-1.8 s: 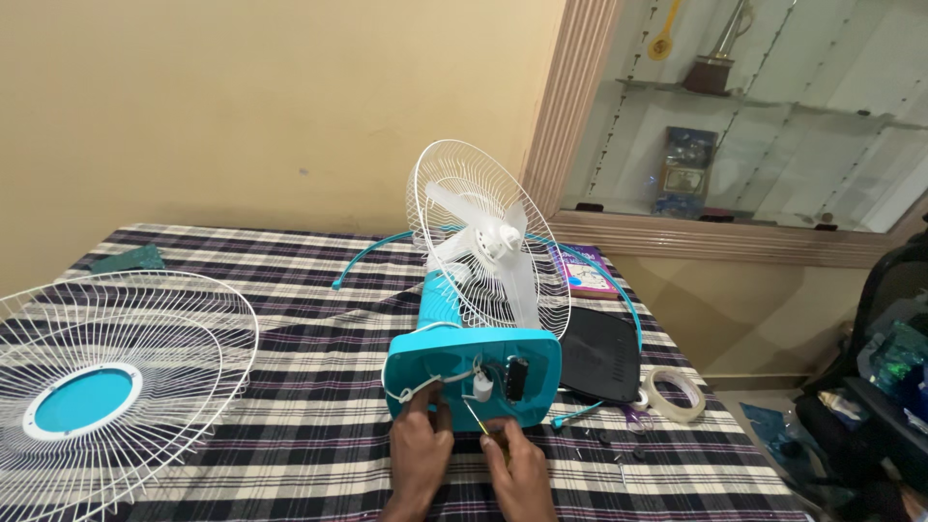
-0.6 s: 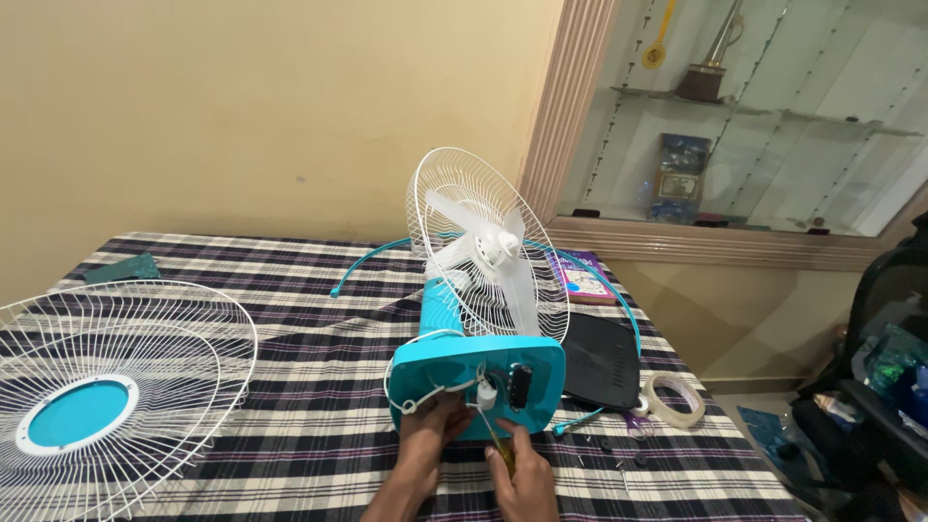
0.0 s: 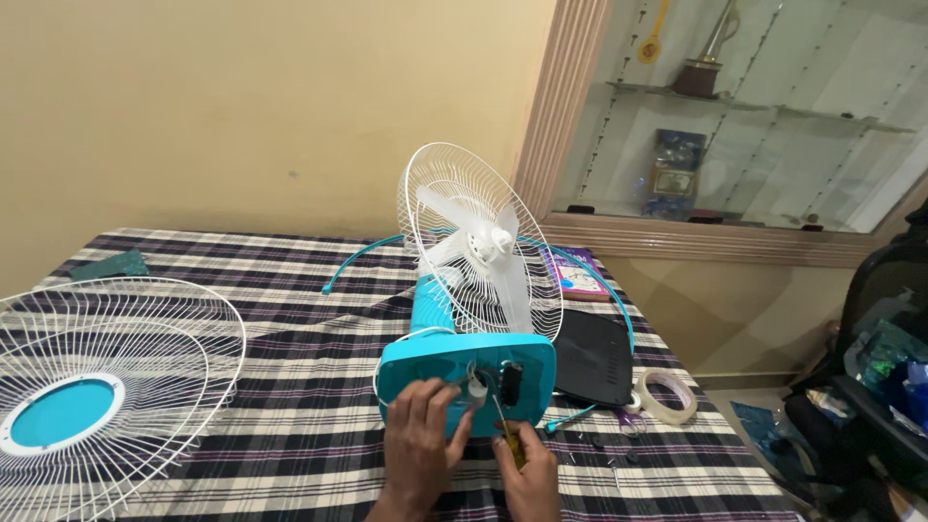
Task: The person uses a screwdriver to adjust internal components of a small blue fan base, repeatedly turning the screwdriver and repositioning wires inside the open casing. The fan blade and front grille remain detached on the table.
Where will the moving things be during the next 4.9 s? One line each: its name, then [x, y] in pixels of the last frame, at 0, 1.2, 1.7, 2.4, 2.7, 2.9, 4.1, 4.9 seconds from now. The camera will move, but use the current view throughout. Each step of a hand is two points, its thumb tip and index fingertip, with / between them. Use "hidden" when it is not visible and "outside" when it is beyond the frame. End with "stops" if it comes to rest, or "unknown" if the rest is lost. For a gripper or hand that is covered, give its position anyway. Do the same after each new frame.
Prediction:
yellow-handled screwdriver: [509, 435] [486, 449] [481, 444] [478, 457] [483, 454] [491, 440] [477, 437] [483, 451]
left hand: [471, 416]/[451, 391] [484, 401]/[466, 379] [483, 401]/[463, 375] [465, 376]/[465, 379] [465, 378]/[464, 379] [459, 379]/[461, 379] stops
right hand: [499, 438]/[499, 428] [480, 456]/[479, 423] [480, 451]/[477, 420] [485, 440]/[463, 430] [492, 446]/[469, 441] [493, 443]/[487, 433] [478, 436]/[472, 414] [487, 439]/[467, 436]

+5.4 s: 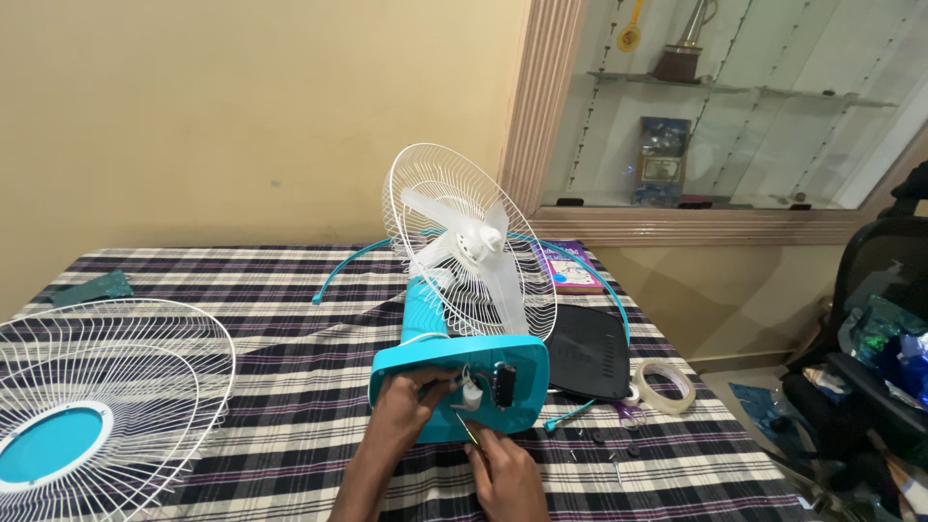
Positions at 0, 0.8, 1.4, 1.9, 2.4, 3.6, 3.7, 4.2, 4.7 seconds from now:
white knotted power cord: [371, 391] [399, 414] [415, 408] stops
left hand: [450, 389]/[455, 378] [420, 390]/[390, 407] [414, 390]/[400, 381] [410, 389]/[399, 377] [397, 380]/[393, 367] [400, 380]/[403, 379] [399, 381]/[402, 380] [400, 382]/[404, 378] [406, 380]/[406, 369]

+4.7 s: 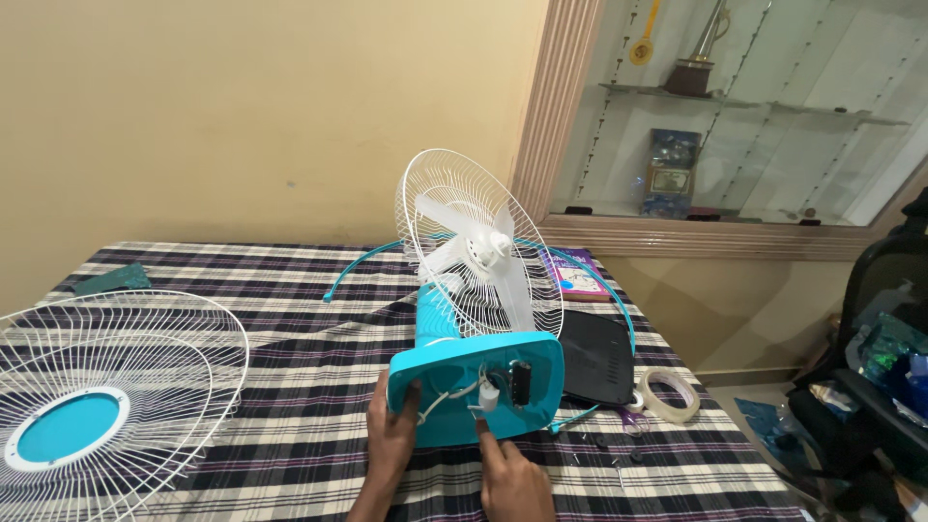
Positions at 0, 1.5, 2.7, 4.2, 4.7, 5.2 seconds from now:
yellow-handled screwdriver: [478, 428] [507, 437] [493, 428] [495, 433] [506, 428] [498, 432]
right hand: [490, 460]/[484, 419] [502, 439]/[500, 418] [497, 442]/[490, 415] [510, 431]/[486, 423] [517, 429]/[493, 429] [500, 446]/[501, 428]

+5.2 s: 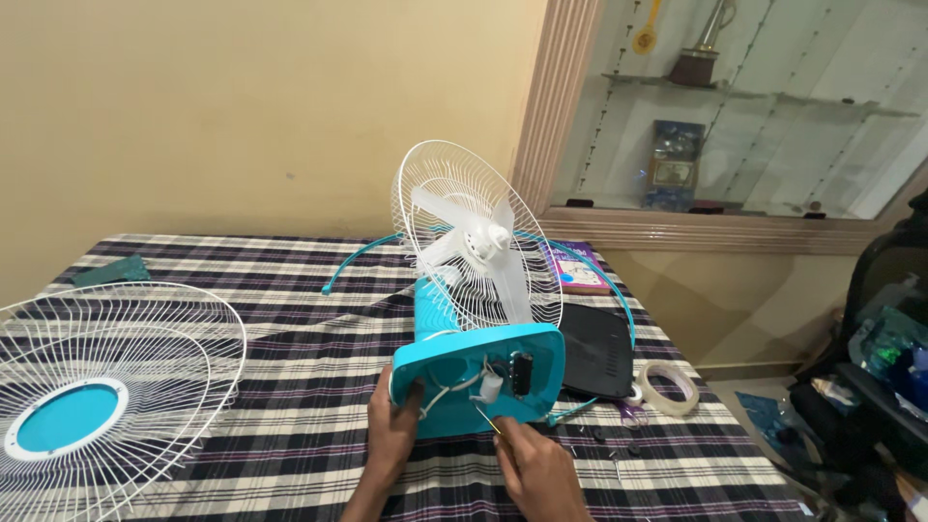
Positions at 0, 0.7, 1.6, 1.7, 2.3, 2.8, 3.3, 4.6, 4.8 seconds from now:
right hand: [498, 442]/[498, 424] [500, 441]/[496, 417] [500, 447]/[486, 403] [497, 451]/[485, 405] [496, 439]/[486, 403] [501, 431]/[481, 418] [508, 424]/[483, 423] [496, 435]/[488, 412] [498, 429]/[487, 408]

